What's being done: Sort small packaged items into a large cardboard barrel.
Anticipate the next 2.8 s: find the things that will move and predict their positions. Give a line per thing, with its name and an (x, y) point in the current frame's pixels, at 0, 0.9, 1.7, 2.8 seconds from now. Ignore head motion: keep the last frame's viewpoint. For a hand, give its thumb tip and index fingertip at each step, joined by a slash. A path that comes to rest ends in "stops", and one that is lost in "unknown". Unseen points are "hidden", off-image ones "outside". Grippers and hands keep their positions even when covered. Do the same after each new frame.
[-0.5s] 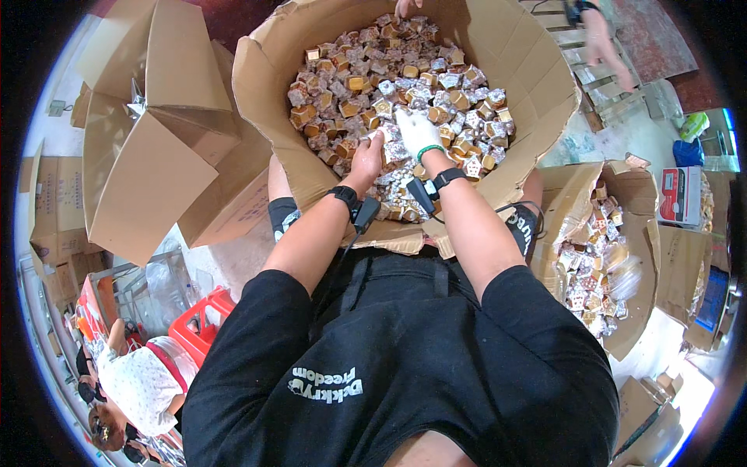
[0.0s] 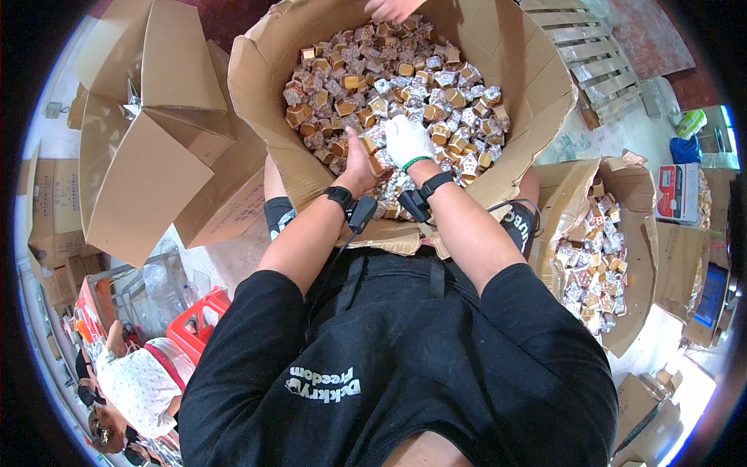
clear bag of gingerbread house ornaments: (377, 148) (380, 146) (373, 144) (378, 131)
left hand: (349, 128)/(384, 136) (360, 129)/(370, 145) (367, 131)/(383, 134) (374, 130)/(388, 133)
right hand: (390, 124)/(396, 128) (397, 123)/(406, 138) (392, 127)/(402, 124) (367, 153)/(395, 104)

